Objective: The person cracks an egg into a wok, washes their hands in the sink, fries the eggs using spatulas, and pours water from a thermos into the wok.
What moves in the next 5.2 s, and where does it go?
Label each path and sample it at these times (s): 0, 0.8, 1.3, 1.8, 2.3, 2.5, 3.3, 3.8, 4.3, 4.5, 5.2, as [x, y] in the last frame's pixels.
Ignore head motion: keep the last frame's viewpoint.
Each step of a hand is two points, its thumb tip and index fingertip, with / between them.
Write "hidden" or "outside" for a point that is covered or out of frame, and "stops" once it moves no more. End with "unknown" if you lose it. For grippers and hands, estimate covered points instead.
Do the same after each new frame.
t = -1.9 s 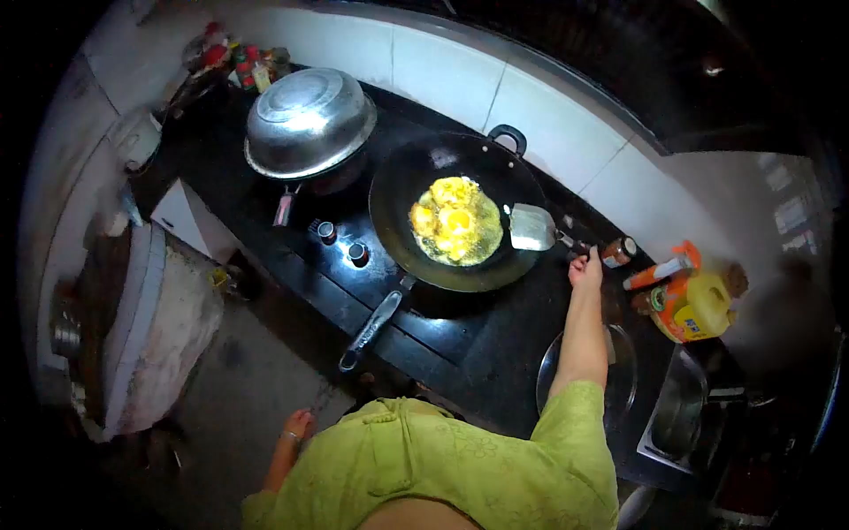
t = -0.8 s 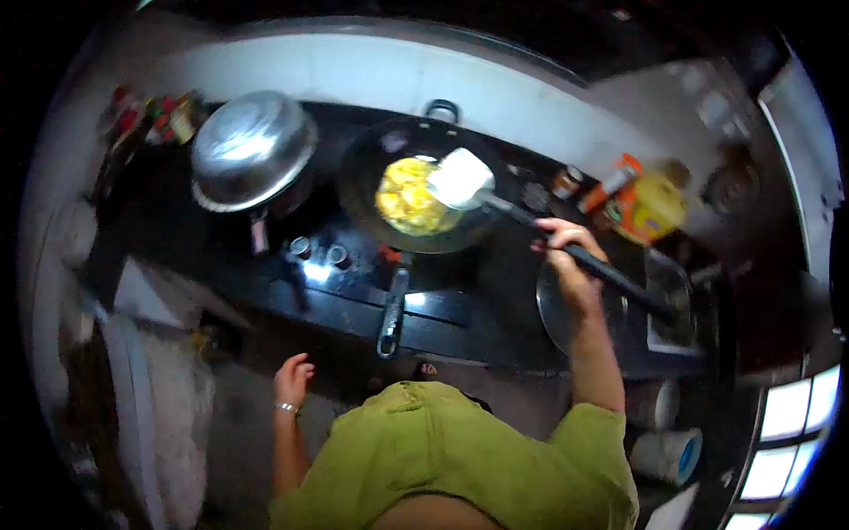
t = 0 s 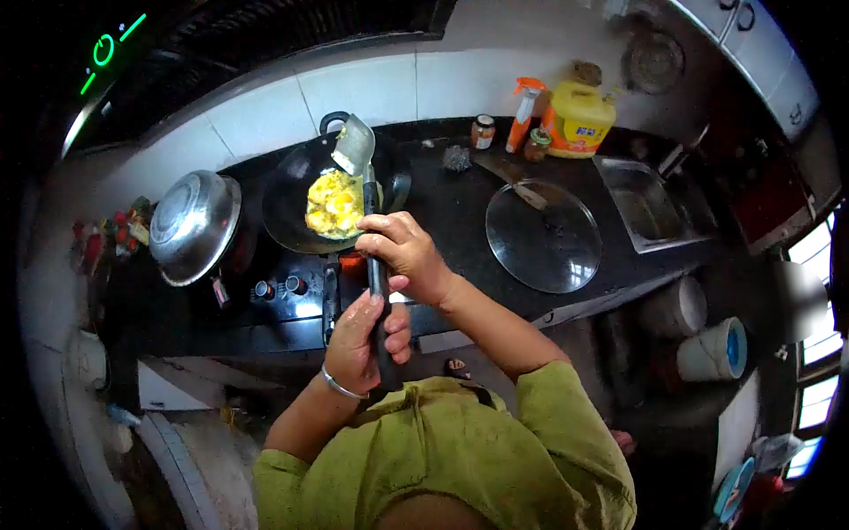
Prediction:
metal spatula with black handle: [373, 223] [310, 239] [282, 231] [261, 243] [253, 245] [250, 245] [246, 243] [244, 233] [250, 241] [266, 240] [254, 261]
cleaver: [504, 174] [505, 168] [542, 161] [426, 134] [361, 126] [352, 133] [341, 134] [341, 160] [377, 126] [400, 131] [354, 147]
left hand: [371, 291]/[400, 280] [311, 326]/[314, 314] [276, 316]/[277, 309] [242, 310]/[237, 295] [230, 317]/[224, 300] [231, 317]/[225, 302] [225, 312]/[220, 295] [224, 306]/[218, 289] [231, 315]/[226, 299] [241, 314]/[237, 298] [228, 338]/[225, 321]
right hand: [378, 259]/[363, 241] [531, 197]/[528, 178] [570, 196]/[571, 188] [474, 149]/[486, 137] [416, 121]/[424, 105] [409, 126]/[415, 110] [396, 128]/[402, 114] [396, 140]/[402, 124] [428, 132]/[445, 123] [446, 141]/[459, 134] [406, 136]/[409, 121]

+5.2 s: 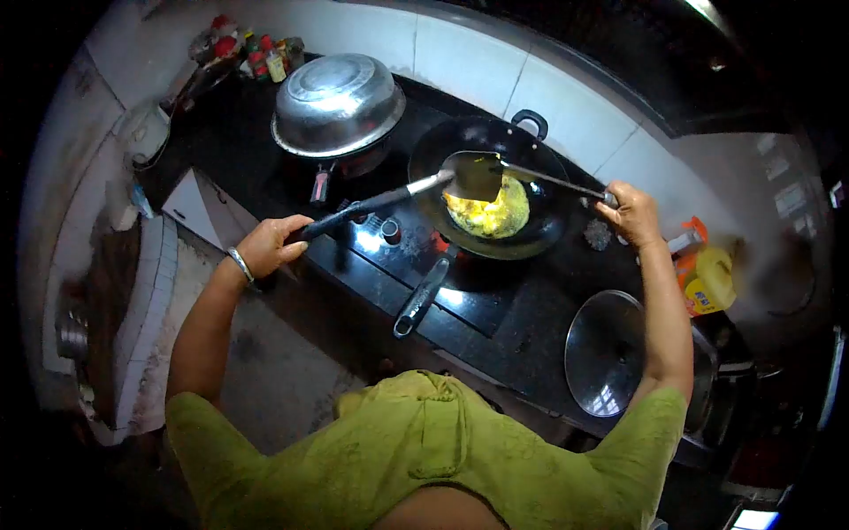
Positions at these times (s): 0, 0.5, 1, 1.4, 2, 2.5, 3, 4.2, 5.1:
metal spatula with black handle: [385, 199] [386, 186] [404, 203] [408, 237] [403, 193] [432, 180] [488, 233] [557, 236] [552, 216]
cleaver: [557, 182] [539, 193] [555, 187] [561, 166] [627, 218] [573, 299] [595, 274] [587, 281] [587, 281]
fried eggs: [484, 208] [484, 208] [484, 208] [484, 208] [484, 208] [484, 208] [484, 208] [484, 208] [476, 192]
left hand: [305, 248]/[313, 230] [306, 239]/[315, 221] [322, 245]/[327, 239] [322, 266]/[333, 266] [321, 270]/[332, 265] [358, 294]/[376, 284] [411, 332]/[428, 320] [397, 303]/[402, 266] [424, 293]/[438, 295]
right hand: [598, 206]/[609, 196] [594, 212]/[608, 203] [605, 207]/[616, 204] [611, 196]/[619, 191] [622, 255]/[618, 268] [567, 309]/[565, 317] [579, 274]/[580, 278] [568, 225]/[561, 240] [561, 183]/[554, 204]

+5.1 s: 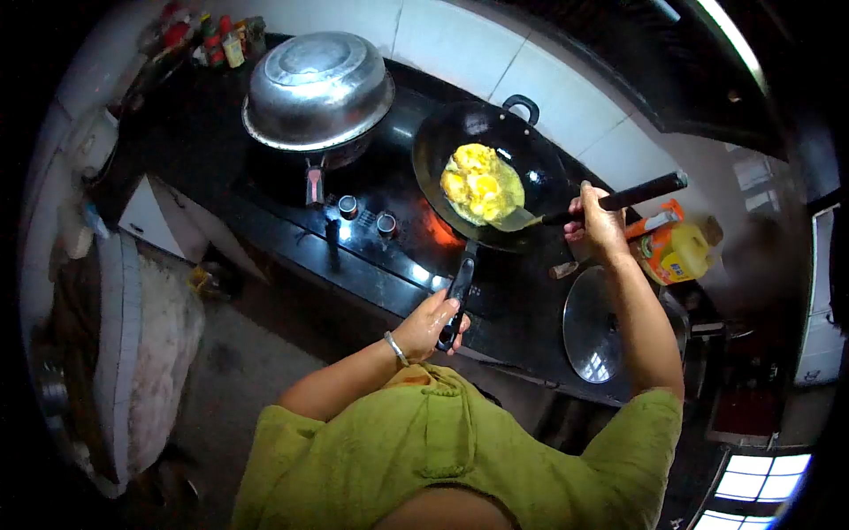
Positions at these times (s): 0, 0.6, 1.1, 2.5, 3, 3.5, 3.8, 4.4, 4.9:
metal spatula with black handle: [573, 215] [580, 200] [587, 193] [581, 181] [584, 226] [554, 218] [552, 208] [549, 205] [540, 220]
left hand: [459, 300]/[469, 298] [456, 299]/[469, 295] [448, 294]/[461, 290] [443, 292]/[457, 287] [450, 296]/[463, 292] [474, 306]/[482, 299] stops
right hand: [583, 183]/[575, 203] [588, 173]/[586, 193] [595, 166]/[597, 186] [592, 161]/[596, 179] [588, 200]/[585, 220] [545, 190]/[542, 214] [550, 182]/[549, 204] [545, 185]/[542, 205] [536, 200]/[529, 219]

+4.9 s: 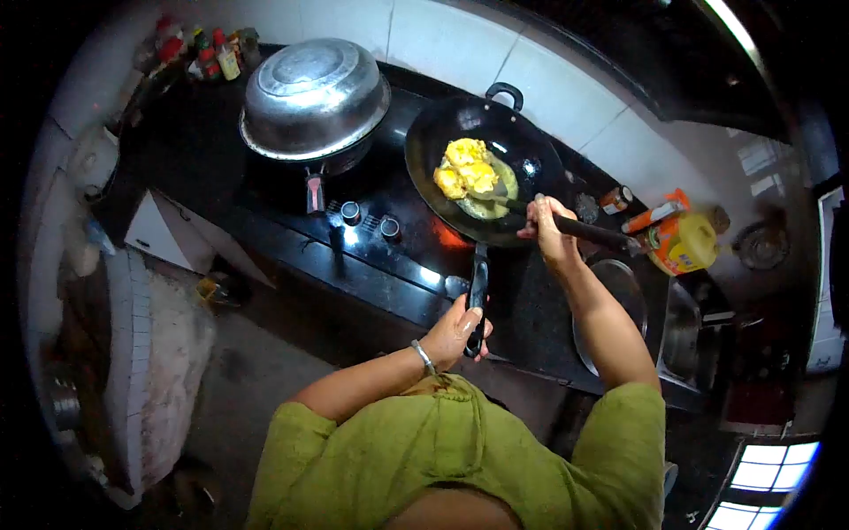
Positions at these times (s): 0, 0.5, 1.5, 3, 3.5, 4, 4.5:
metal spatula with black handle: [541, 216] [559, 231] [578, 231] [577, 261] [585, 249] [584, 213] [578, 204]
black wok: [484, 171] [489, 172] hidden [501, 175] [508, 177] [500, 174] [493, 171]
fried eggs: [467, 170] [474, 170] hidden [493, 183] [505, 185] [497, 181] [489, 179]
right hand: [536, 196]/[529, 215] [568, 222]/[559, 232] [568, 255]/[574, 253] [582, 309]/[579, 292] [596, 299]/[592, 293] [608, 237]/[604, 224] [600, 226]/[596, 212]

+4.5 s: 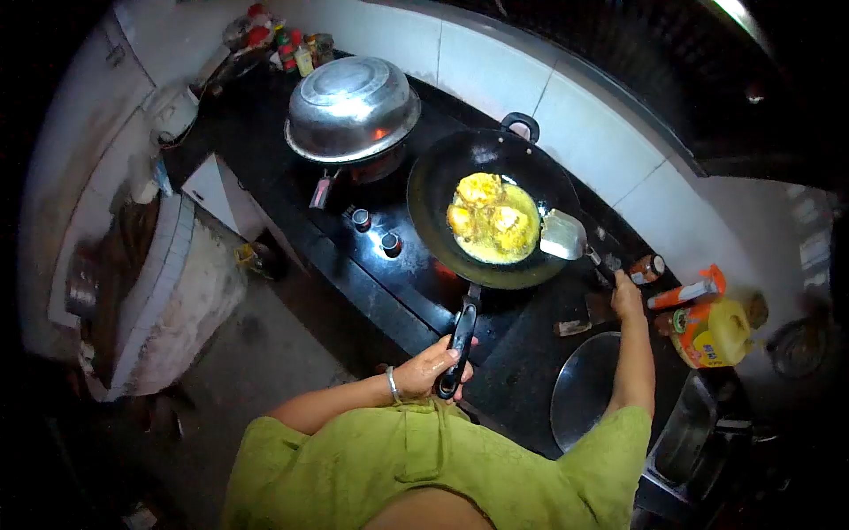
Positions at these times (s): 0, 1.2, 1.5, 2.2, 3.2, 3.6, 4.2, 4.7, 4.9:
left hand: [458, 349]/[475, 343] [372, 408]/[388, 404] [420, 470]/[431, 465] outside [417, 480]/[427, 470] [455, 504]/[462, 501] outside/[510, 527] outside outside
right hand: [617, 291]/[617, 276] [430, 501]/[436, 493] outside outside outside outside outside outside outside

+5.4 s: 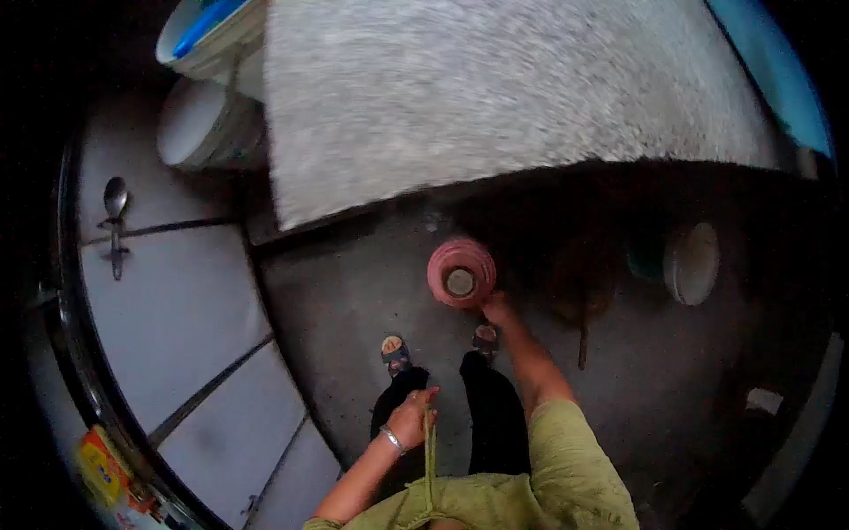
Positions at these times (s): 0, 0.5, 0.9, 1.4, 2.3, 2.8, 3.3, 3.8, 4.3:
pink thermos: [462, 273] [390, 363] outside outside outside outside outside stops
thermos stopper: [459, 281] [304, 379] outside hidden hidden hidden outside outside outside
left hand: [429, 412]/[435, 390] [339, 434]/[321, 405] outside outside unknown
right hand: [476, 301]/[476, 294] [420, 374]/[432, 360] outside outside unknown

